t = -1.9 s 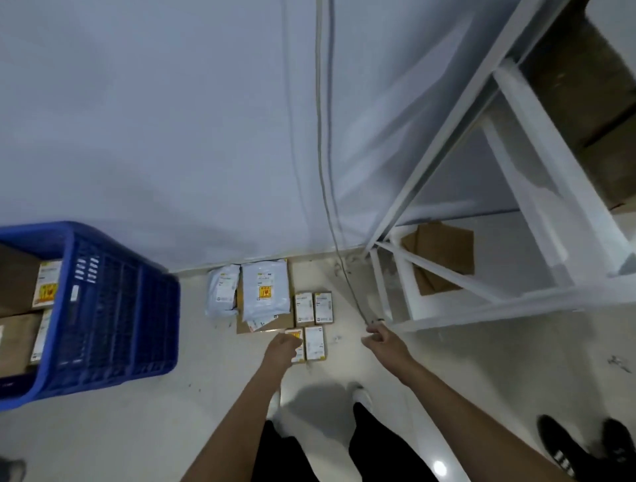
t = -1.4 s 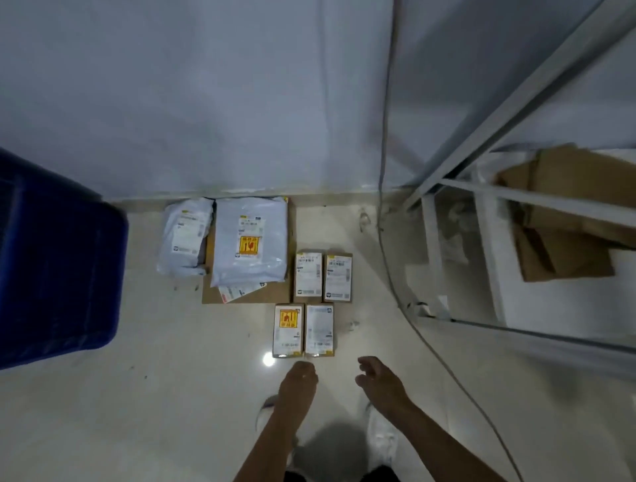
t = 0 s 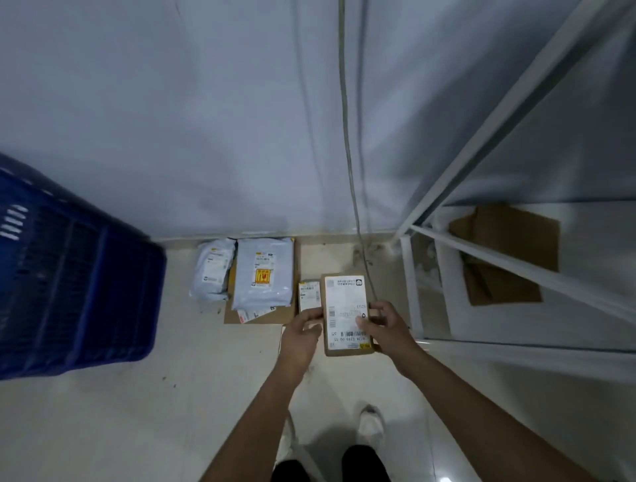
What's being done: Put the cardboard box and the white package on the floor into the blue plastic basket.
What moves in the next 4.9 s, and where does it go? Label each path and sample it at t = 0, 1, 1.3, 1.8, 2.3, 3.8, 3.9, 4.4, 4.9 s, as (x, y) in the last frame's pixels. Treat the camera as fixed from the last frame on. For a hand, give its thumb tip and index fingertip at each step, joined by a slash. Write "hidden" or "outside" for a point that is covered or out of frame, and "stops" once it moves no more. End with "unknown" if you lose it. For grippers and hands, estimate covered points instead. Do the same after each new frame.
small cardboard box with white label: (347, 314) hidden hidden hidden hidden outside outside outside outside

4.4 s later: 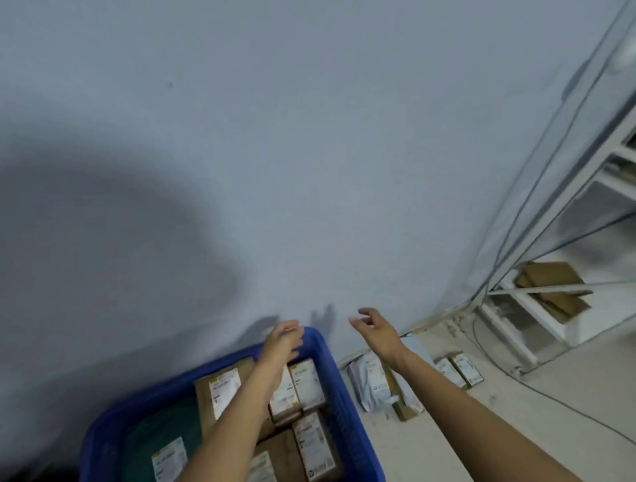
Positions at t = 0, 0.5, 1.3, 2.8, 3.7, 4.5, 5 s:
small cardboard box with yellow fragile sticker: (463, 418) (463, 418) (463, 418) (465, 417) (504, 349) (525, 326) (391, 368)
left hand: (301, 332)/(301, 325) outside/(621, 274) outside (469, 432)/(456, 427) (504, 348)/(484, 353) (554, 349)/(542, 358) (413, 403)/(392, 405)
right hand: (350, 319)/(357, 314) outside outside (478, 415)/(474, 406) (519, 344)/(504, 333) (560, 329)/(516, 295) (416, 369)/(394, 341)

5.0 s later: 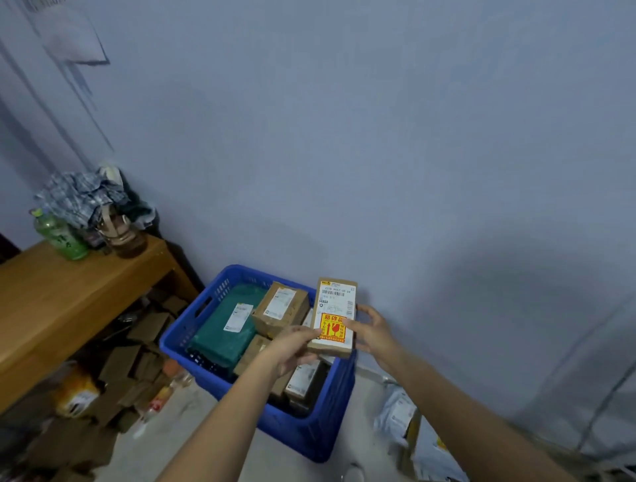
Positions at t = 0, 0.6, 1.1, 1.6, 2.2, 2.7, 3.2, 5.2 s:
small cardboard box with yellow fragile sticker: (334, 316) (325, 315) (314, 320) (311, 323) stops
left hand: (322, 334)/(318, 334) (309, 321)/(310, 325) (300, 330)/(303, 327) (296, 328)/(299, 331) (332, 271)/(334, 274) (485, 387)/(482, 388) outside outside
right hand: (341, 323)/(351, 308) (327, 311)/(339, 306) (315, 321)/(326, 316) (310, 320)/(322, 324) (358, 303)/(370, 309) outside outside outside

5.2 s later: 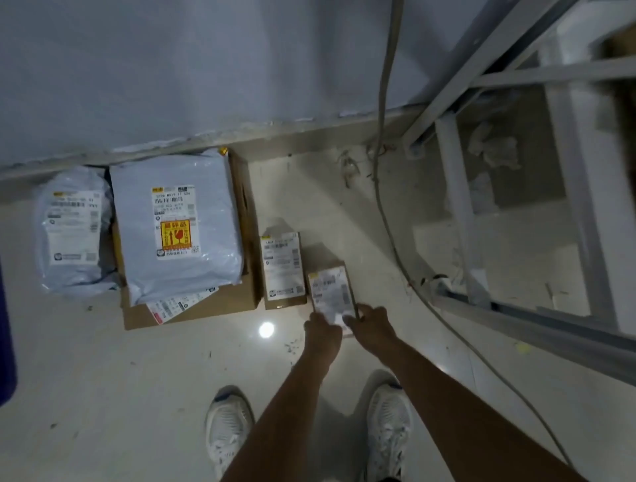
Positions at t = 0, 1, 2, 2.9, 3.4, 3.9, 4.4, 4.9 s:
small cardboard box with white label: (333, 297) (369, 335) hidden hidden hidden hidden hidden hidden
left hand: (333, 327)/(329, 320) (358, 449)/(318, 369) unknown
right hand: (345, 316)/(355, 308) (415, 386)/(421, 336) unknown

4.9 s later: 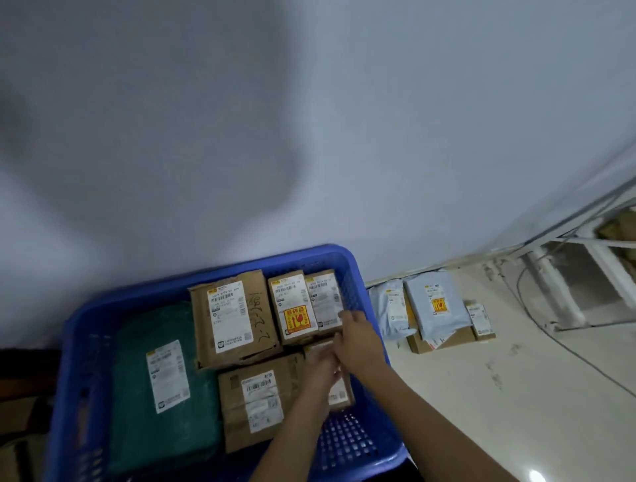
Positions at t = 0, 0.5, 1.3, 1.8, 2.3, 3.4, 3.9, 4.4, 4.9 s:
small cardboard box with white label: (480, 320) (480, 320) (480, 320) (480, 320) (480, 320) (506, 319) (575, 268) outside outside
left hand: (339, 354)/(345, 348) (483, 268)/(464, 256) outside outside (570, 316)/(576, 312) (510, 333)/(504, 329) (586, 288)/(575, 280) outside outside
right hand: (340, 333)/(339, 315) (577, 301)/(566, 280) outside outside (609, 310)/(594, 302) (519, 323)/(517, 322) (591, 270)/(582, 264) outside outside

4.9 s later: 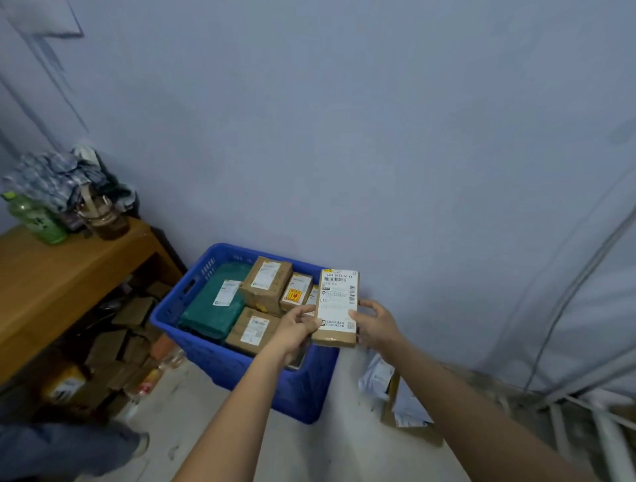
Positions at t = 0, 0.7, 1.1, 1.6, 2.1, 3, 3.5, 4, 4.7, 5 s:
small cardboard box with white label: (337, 306) (305, 284) (315, 287) (316, 297) (312, 290) (318, 297) (318, 297) (318, 297) hidden hidden
white package with yellow fragile sticker: (409, 405) (409, 405) (409, 405) (409, 405) (409, 405) (409, 405) (409, 405) (409, 405) (409, 405) (420, 390)
left hand: (320, 324)/(318, 310) (293, 292)/(297, 286) (301, 300)/(307, 293) (297, 310)/(305, 302) (290, 299)/(298, 296) (340, 272)/(341, 271) (405, 344)/(404, 344) (411, 331)/(410, 331) (408, 379)/(405, 378) (402, 398)/(398, 386)
right hand: (348, 314)/(353, 306) (311, 287)/(315, 285) (316, 293)/(321, 289) (310, 320)/(317, 310) (305, 307)/(314, 300) (368, 292)/(388, 283) (442, 350)/(455, 343) (474, 352)/(479, 349) (440, 398)/(448, 397) (431, 406)/(444, 412)

